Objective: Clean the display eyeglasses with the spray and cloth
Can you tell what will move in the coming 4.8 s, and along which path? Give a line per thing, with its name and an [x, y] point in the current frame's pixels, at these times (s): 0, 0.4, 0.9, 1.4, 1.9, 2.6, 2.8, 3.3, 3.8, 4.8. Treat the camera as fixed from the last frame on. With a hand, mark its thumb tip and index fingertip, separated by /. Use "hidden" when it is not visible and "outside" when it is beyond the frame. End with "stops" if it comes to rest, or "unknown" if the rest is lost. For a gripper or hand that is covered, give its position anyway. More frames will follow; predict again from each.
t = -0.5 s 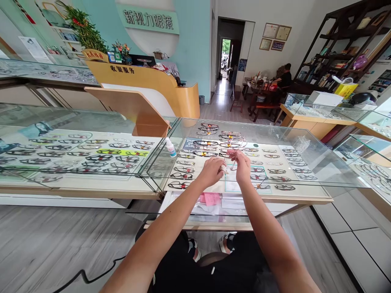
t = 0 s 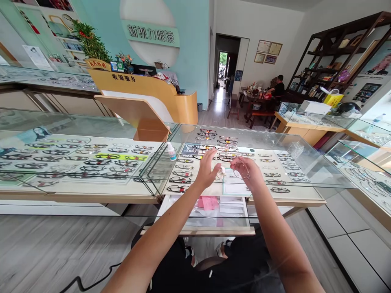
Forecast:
clear-framed eyeglasses: [235, 167] [227, 172] [221, 161] [230, 112] [234, 110] [232, 113] [232, 114] [234, 115] [233, 115] [225, 121]
left hand: [220, 164]/[218, 151] [228, 179]/[222, 155] [221, 175]/[209, 146] [221, 127]/[193, 88] [222, 122]/[197, 89] [218, 123]/[189, 91] [224, 126]/[191, 91] [224, 128]/[193, 91] [219, 129]/[191, 93] [211, 136]/[187, 99]
right hand: [239, 158]/[233, 164] [232, 167]/[231, 178] [234, 143]/[230, 159] [249, 135]/[272, 100] [256, 129]/[270, 110] [253, 130]/[263, 114] [250, 133]/[261, 114] [251, 134]/[263, 114] [250, 135]/[268, 115] [242, 141]/[268, 113]

